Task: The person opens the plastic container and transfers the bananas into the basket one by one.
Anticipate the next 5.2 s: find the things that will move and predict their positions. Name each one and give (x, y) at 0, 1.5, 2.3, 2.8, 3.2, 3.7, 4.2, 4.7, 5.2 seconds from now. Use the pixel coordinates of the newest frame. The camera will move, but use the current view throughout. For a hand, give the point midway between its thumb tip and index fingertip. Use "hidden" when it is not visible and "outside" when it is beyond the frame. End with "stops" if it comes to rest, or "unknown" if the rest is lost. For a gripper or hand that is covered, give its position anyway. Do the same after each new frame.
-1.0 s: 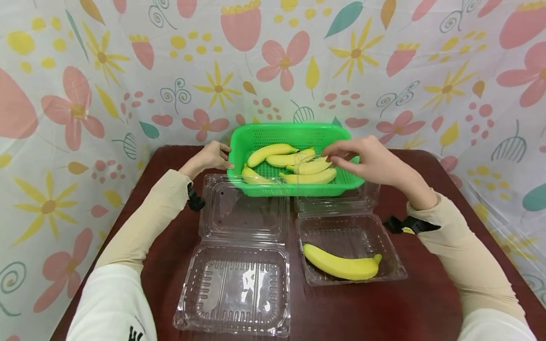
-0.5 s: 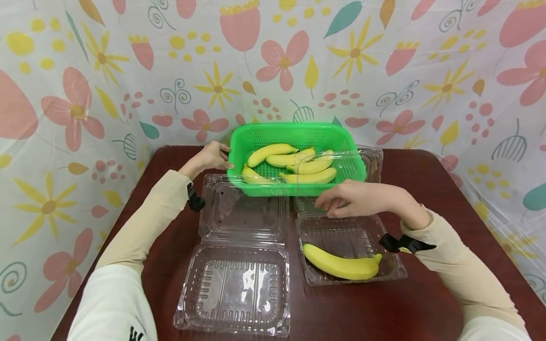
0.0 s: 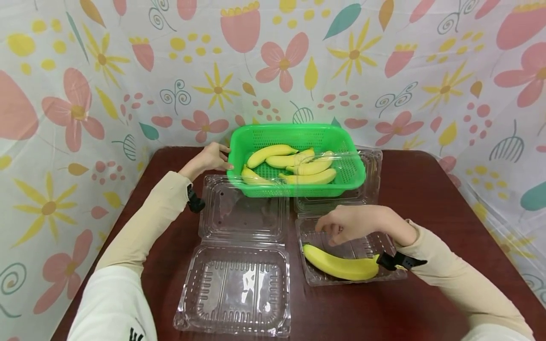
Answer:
yellow banana: (342, 267) (343, 270) (334, 256) (333, 239) (333, 223) (331, 212) (325, 196) (323, 179) (317, 159)
clear plastic clamshell container: (343, 220) (341, 225) (344, 232) stops
right hand: (331, 240) (345, 270) (345, 256) (342, 240) (342, 224) (340, 213) (332, 197) (327, 179) (323, 160)

